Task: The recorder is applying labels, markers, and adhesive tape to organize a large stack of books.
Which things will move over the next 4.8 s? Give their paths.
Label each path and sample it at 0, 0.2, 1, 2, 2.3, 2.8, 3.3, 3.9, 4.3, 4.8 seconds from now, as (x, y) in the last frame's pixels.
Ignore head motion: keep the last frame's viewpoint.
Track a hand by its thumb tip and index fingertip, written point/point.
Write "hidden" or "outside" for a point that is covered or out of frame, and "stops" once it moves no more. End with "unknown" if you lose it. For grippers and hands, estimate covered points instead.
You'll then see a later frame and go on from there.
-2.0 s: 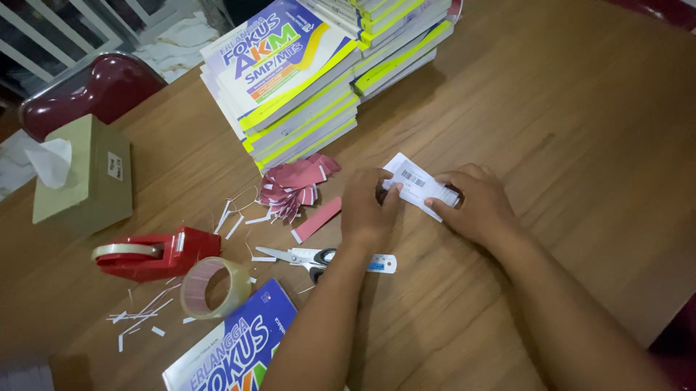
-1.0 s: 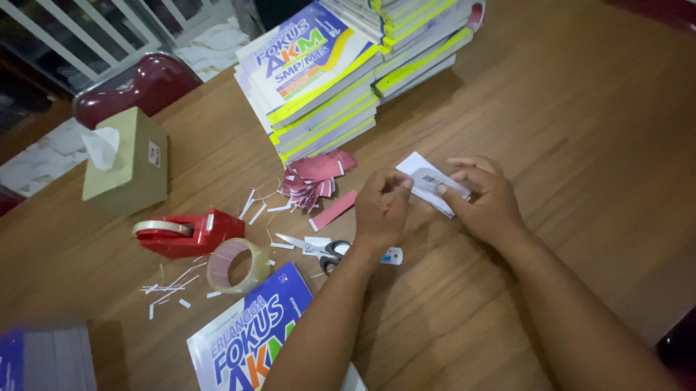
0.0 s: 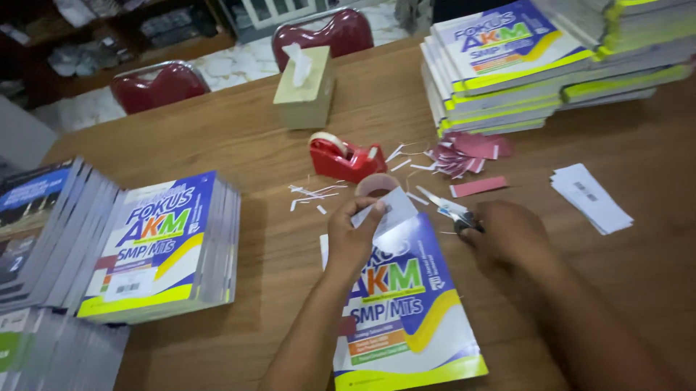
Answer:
white barcode label: (387, 211) (357, 198) (361, 207) (304, 237) (309, 242) (314, 241) (317, 242) (317, 242) (309, 235) (302, 233)
black-handled scissors: (454, 212) (479, 211) (458, 141) (366, 238) (363, 238) (369, 238) stops
left hand: (386, 206)/(383, 206) (346, 199)/(345, 190) (350, 219)/(323, 199) (337, 221)/(338, 227) (339, 226)/(340, 226) (346, 226)/(349, 233) (350, 226)/(353, 234) (348, 229)/(348, 232) (343, 223)/(340, 217) (338, 227)/(338, 221)
right hand: (470, 239)/(479, 227) (483, 220)/(480, 217) (406, 189)/(411, 177) (348, 271)/(346, 236) (346, 273)/(337, 236) (350, 268)/(340, 247) (353, 268)/(345, 257) (356, 273)/(348, 251) (360, 270)/(351, 249) (361, 279)/(350, 249)

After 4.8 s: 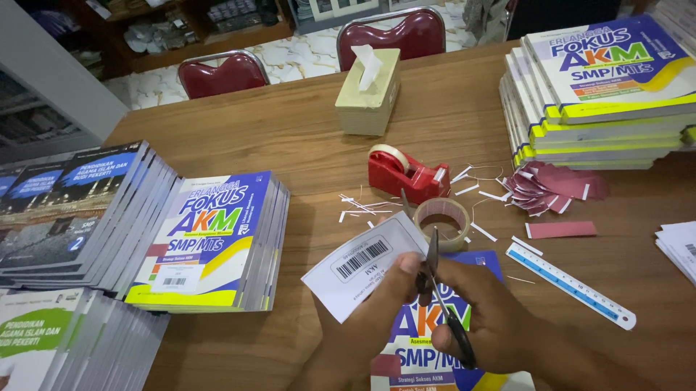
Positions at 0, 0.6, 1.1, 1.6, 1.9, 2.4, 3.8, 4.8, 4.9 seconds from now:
white barcode label: (364, 265) (354, 269) (352, 271) (350, 272) (352, 273) (351, 274) (337, 278) (352, 283) (351, 282)
black-handled scissors: (432, 277) (425, 285) (420, 287) (420, 291) (421, 291) (420, 288) (414, 291) (422, 290) (421, 290)
left hand: (408, 267)/(405, 257) (400, 278)/(392, 271) (398, 282)/(392, 271) (395, 281)/(388, 264) (395, 283)/(383, 249) (395, 285)/(380, 244) (380, 264)/(378, 264) (391, 283)/(386, 258) (391, 283)/(387, 265)
right hand: (431, 334)/(411, 286) (422, 351)/(410, 305) (417, 352)/(420, 325) (414, 349)/(417, 328) (412, 351)/(417, 328) (406, 347)/(420, 327) (400, 341)/(426, 325) (414, 349)/(421, 326) (415, 350)/(423, 329)

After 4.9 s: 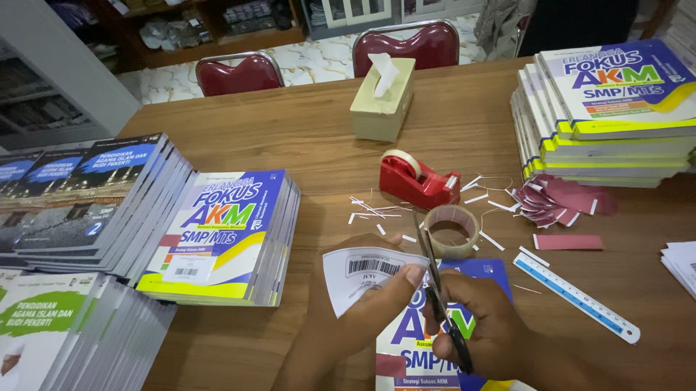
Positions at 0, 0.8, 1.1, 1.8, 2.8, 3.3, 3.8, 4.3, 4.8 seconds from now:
white barcode label: (372, 275) (362, 235) (364, 233) (364, 233) (363, 232) (369, 232) (396, 248) stops
black-handled scissors: (437, 288) (435, 290) (431, 294) (426, 295) (422, 293) (423, 290) (438, 294) stops
left hand: (412, 277)/(407, 260) (383, 260)/(378, 253) (378, 256)/(376, 251) (376, 258)/(373, 250) (384, 255)/(380, 254) (387, 259)/(385, 254) (413, 272)/(412, 267) stops
right hand: (431, 344)/(436, 327) (427, 346)/(440, 330) (421, 353)/(440, 336) (414, 354)/(432, 335) (414, 349)/(430, 336) (412, 344)/(434, 331) (431, 347)/(433, 330) (424, 345)/(431, 332) (424, 338)/(429, 328)

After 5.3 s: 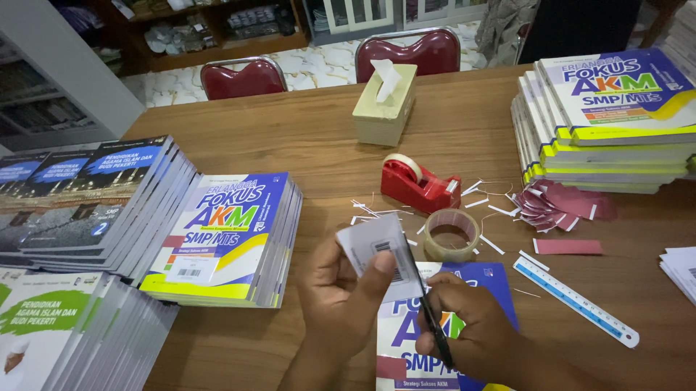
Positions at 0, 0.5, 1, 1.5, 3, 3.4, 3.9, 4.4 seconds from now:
white barcode label: (381, 256) (407, 276) (407, 278) (407, 277) (415, 303) (411, 303) (382, 281) (444, 291)
black-handled scissors: (425, 293) (440, 296) (440, 295) (439, 293) (445, 293) (442, 292) (430, 299) (501, 220)
left hand: (385, 263)/(381, 246) (416, 271)/(413, 264) (418, 271)/(414, 264) (416, 270)/(411, 266) (427, 279)/(425, 270) (422, 280)/(420, 273) (406, 286)/(400, 279) (440, 299)/(461, 288)
right hand: (414, 346)/(435, 334) (427, 350)/(432, 328) (426, 348)/(437, 335) (422, 347)/(441, 334) (428, 347)/(435, 315) (430, 350)/(438, 326) (419, 362)/(453, 336) (486, 262)/(486, 224)

